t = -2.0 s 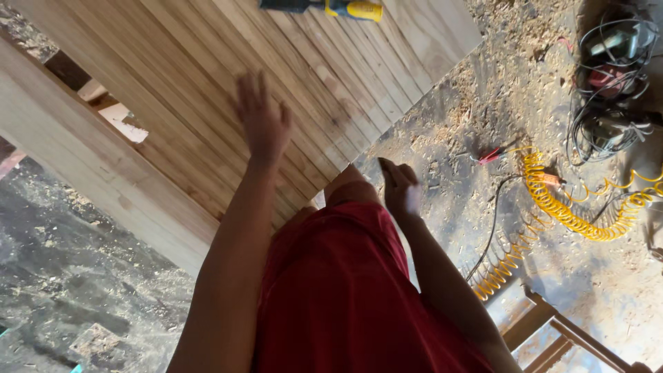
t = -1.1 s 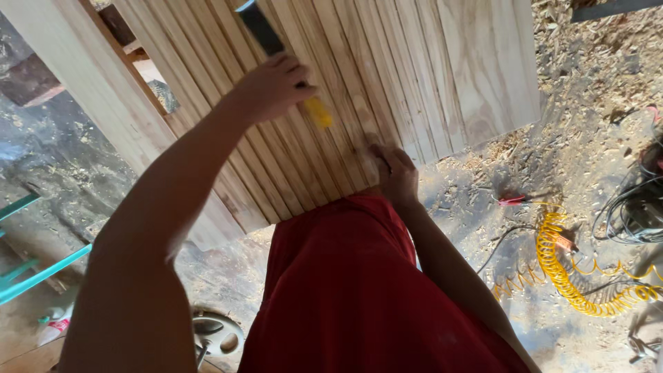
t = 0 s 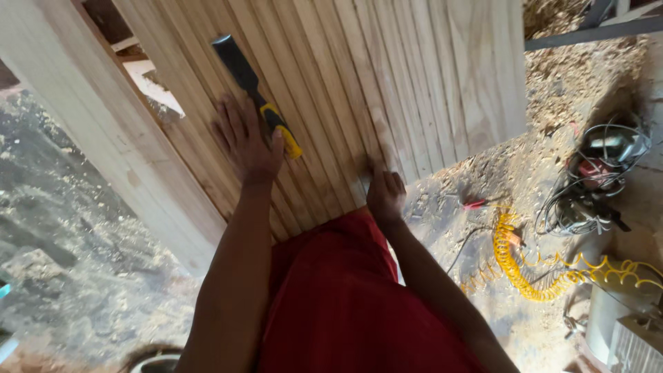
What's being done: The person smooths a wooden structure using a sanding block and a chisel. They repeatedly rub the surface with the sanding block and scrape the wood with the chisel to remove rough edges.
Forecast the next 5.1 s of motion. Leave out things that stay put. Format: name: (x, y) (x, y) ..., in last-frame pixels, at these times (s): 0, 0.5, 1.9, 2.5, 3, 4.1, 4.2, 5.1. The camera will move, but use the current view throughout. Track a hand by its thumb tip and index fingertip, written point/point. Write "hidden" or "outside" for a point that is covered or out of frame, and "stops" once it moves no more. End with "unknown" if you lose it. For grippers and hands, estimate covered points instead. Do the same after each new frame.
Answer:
small dark folded sandpaper: (367, 169) (347, 102) (342, 75) (328, 11) hidden outside outside outside
left hand: (281, 129)/(247, 97) (280, 119)/(247, 89) (286, 122)/(253, 96) (290, 126)/(258, 99) (292, 121)/(261, 94) (296, 116)/(262, 83) stops
right hand: (371, 163)/(373, 147) (354, 113)/(349, 89) (355, 94)/(347, 76) (335, 35)/(334, 17) unknown

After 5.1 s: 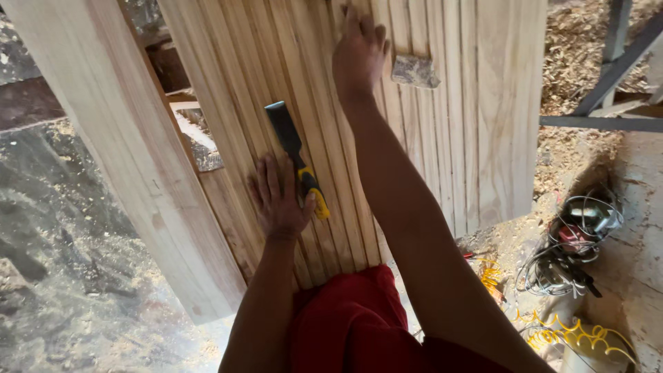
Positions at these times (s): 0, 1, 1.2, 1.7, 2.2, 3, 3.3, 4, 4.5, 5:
small dark folded sandpaper: (345, 11) outside (364, 118) (369, 121) (366, 141) (391, 280) (382, 247) (382, 246) (365, 186) (367, 218)
left hand: (313, 191)/(288, 161) (317, 185)/(292, 155) (316, 185)/(290, 154) (315, 187)/(290, 154) (312, 186)/(286, 157) (354, 257)/(351, 232) (350, 251)/(343, 227) (351, 251)/(342, 225) (353, 250)/(341, 222) (354, 242)/(342, 217)
right hand: (351, 53)/(353, 23) (356, 31)/(355, 17) (361, 111)/(366, 97) (370, 130)/(371, 111) (371, 154)/(369, 137) (392, 279)/(396, 268) (385, 260)/(392, 247) (383, 256)/(385, 242) (367, 199)/(373, 185) (370, 224)/(373, 210)

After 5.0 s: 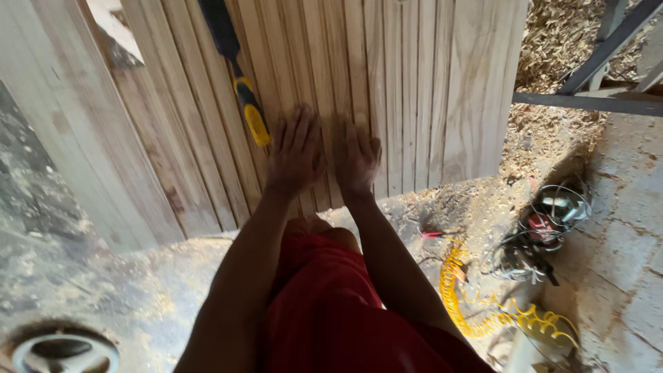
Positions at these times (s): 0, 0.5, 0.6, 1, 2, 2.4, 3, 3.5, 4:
small dark folded sandpaper: (343, 128) (344, 65) (350, 105) (352, 21) outside outside outside (366, 27) outside
left hand: (324, 151)/(317, 116) (324, 153)/(317, 114) (325, 147)/(318, 111) (325, 142)/(322, 106) (332, 141)/(329, 106) (335, 139)/(333, 106) (334, 150)/(329, 114) (333, 150)/(328, 113) (338, 147)/(335, 111)
right hand: (345, 136)/(352, 120) (345, 94)/(350, 73) (349, 112)/(351, 89) (349, 45)/(358, 27) outside outside outside (361, 65)/(371, 51) outside

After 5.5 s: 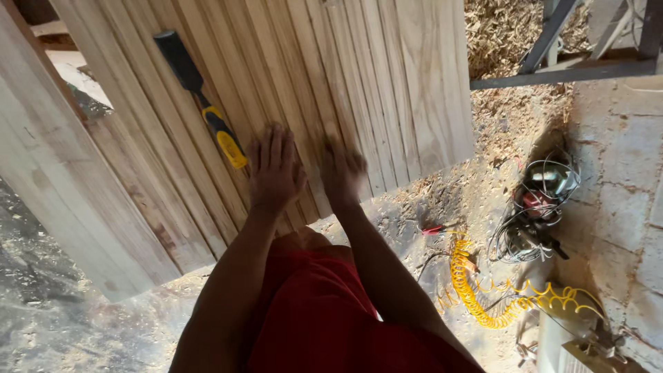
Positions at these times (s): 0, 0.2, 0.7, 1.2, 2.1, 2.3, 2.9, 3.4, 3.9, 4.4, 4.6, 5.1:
small dark folded sandpaper: (330, 144) (337, 113) (343, 147) (338, 140) (339, 91) outside outside outside outside (339, 113) (355, 172) (374, 184)
left hand: (302, 166)/(289, 131) (301, 167)/(289, 133) (302, 166)/(288, 130) (303, 162)/(287, 127) (304, 156)/(292, 122) (305, 154)/(293, 122) (306, 150)/(293, 116) (309, 145)/(299, 113) (309, 149)/(297, 115) (309, 163)/(296, 129) (312, 165)/(300, 129) (307, 169)/(292, 134)
right hand: (329, 155)/(334, 142) (338, 126)/(337, 112) (347, 156)/(346, 142) (340, 148)/(343, 132) (339, 89)/(341, 72) (323, 16)/(322, 2) outside outside outside (342, 129)/(346, 113) (358, 176)/(360, 164) (374, 191)/(376, 180)

